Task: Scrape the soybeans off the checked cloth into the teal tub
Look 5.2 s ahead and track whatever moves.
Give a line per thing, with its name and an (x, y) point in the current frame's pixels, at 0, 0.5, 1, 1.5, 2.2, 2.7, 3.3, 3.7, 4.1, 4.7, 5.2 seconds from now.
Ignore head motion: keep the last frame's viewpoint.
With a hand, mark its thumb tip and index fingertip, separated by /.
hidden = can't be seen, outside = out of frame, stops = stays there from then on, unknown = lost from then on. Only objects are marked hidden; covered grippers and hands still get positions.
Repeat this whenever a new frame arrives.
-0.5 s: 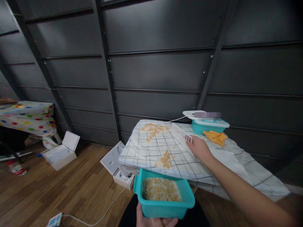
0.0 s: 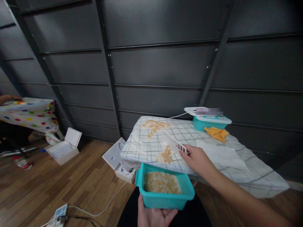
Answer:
teal plastic tub: (164, 187) (161, 185) (161, 185) (163, 188) (161, 186) (155, 186) (150, 184) (149, 185) (150, 185) (155, 183) (157, 184)
white slotted plastic scraper: (174, 144) (173, 152) (175, 157) (165, 141) (165, 150) (128, 156) (144, 148) (149, 148) (152, 151) (177, 146) (167, 154)
loose soybeans: (166, 155) (165, 157) (161, 156) (162, 156) (161, 157) (161, 157) stops
left hand: (144, 192)/(164, 189) (140, 190)/(160, 186) (141, 190)/(160, 186) (145, 192)/(162, 189) (142, 192)/(160, 188) (137, 192)/(155, 187) (131, 193)/(150, 187) (131, 194)/(150, 188) (128, 191)/(151, 185) (134, 188)/(154, 183) (137, 185)/(157, 181)
right hand: (181, 150)/(178, 152) (179, 159)/(175, 160) (181, 162)/(179, 165) (174, 146)/(169, 143) (177, 153)/(169, 150) (139, 150)/(130, 152) (151, 143)/(148, 144) (156, 143)/(154, 144) (159, 145)/(156, 146) (183, 150)/(182, 150) (172, 160)/(171, 163)

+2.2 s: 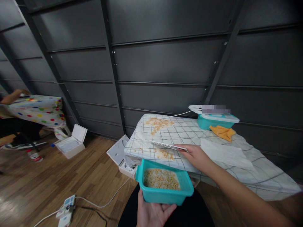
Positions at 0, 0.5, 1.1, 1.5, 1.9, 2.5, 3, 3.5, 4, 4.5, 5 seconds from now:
teal plastic tub: (164, 182) (157, 182) (153, 180) (152, 180) (152, 180) (157, 179) (160, 180) (161, 181) (167, 185) (162, 183) (164, 185)
white slotted plastic scraper: (169, 147) (132, 152) (147, 145) (152, 145) (155, 148) (181, 144) (170, 151) (178, 153) (189, 164) (187, 160) (177, 148)
left hand: (145, 187)/(162, 184) (140, 187)/(158, 183) (134, 187)/(153, 183) (134, 188)/(153, 183) (132, 185)/(153, 181) (137, 183)/(157, 179) (140, 180)/(160, 178) (142, 181)/(163, 180) (147, 189)/(171, 185) (144, 189)/(164, 185) (143, 190)/(166, 188)
right hand: (180, 150)/(172, 147) (142, 146)/(134, 148) (154, 140)/(151, 141) (159, 140)/(157, 141) (162, 142)/(159, 143) (186, 147)/(185, 148) (176, 157)/(174, 161) (182, 160)/(180, 160) (200, 178)/(196, 172) (197, 177)/(192, 171) (187, 159)/(183, 157)

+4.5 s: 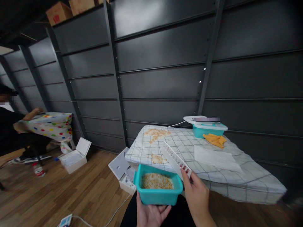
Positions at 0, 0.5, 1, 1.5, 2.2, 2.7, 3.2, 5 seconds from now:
white slotted plastic scraper: (177, 161) (169, 151) (165, 156) (166, 159) (155, 157) (159, 165) (169, 140) (174, 128)
loose soybeans: (156, 158) (156, 158) (157, 160) (154, 161) (154, 160) (155, 176) (155, 135) (155, 135)
right hand: (183, 173)/(182, 171) (176, 159)/(175, 159) (172, 161)/(170, 161) (174, 164)/(173, 165) (165, 158)/(160, 155) (169, 163)/(164, 164) (176, 140)/(173, 139) (178, 129)/(178, 128)

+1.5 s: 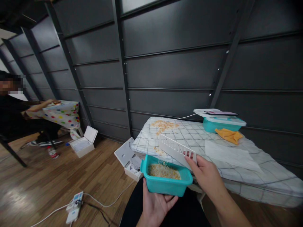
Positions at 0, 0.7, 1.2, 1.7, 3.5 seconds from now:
white slotted plastic scraper: (177, 151) (163, 148) (169, 157) (180, 132) (183, 119)
loose soybeans: (160, 153) (159, 151) (160, 166) (161, 127) (161, 127)
right hand: (187, 157)/(184, 158) (174, 150)/(168, 147) (180, 156)/(174, 157) (188, 132)/(184, 131) (189, 121)/(188, 120)

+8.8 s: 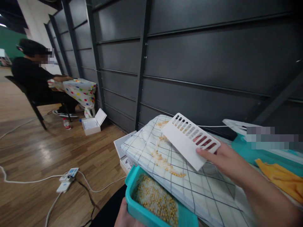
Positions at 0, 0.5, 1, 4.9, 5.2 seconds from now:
teal plastic tub: (159, 202) (158, 201) (158, 200) hidden (152, 210)
white slotted plastic scraper: (190, 141) (186, 130) (180, 131) (157, 147) (157, 150)
right hand: (195, 148)/(190, 138) (195, 136)/(196, 132) (190, 138)/(187, 136) (170, 150)/(167, 148) (173, 150)/(169, 149)

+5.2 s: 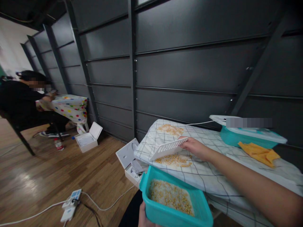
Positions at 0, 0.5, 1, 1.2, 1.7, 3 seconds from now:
teal plastic tub: (174, 200) (177, 201) (174, 199) (172, 196) (172, 198) (168, 194)
white slotted plastic scraper: (168, 149) (171, 157) (193, 137) (205, 145) (191, 150) (181, 157)
left hand: (151, 201)/(159, 190) (151, 198)/(166, 193) (150, 197)/(169, 196) (148, 194)/(172, 197) (147, 190)/(174, 197) (143, 187)/(172, 195)
right hand: (181, 147)/(177, 146) (183, 150)/(181, 149) (202, 142)/(200, 142) (214, 150)/(214, 154) (200, 158)/(199, 160) (189, 171)/(185, 172)

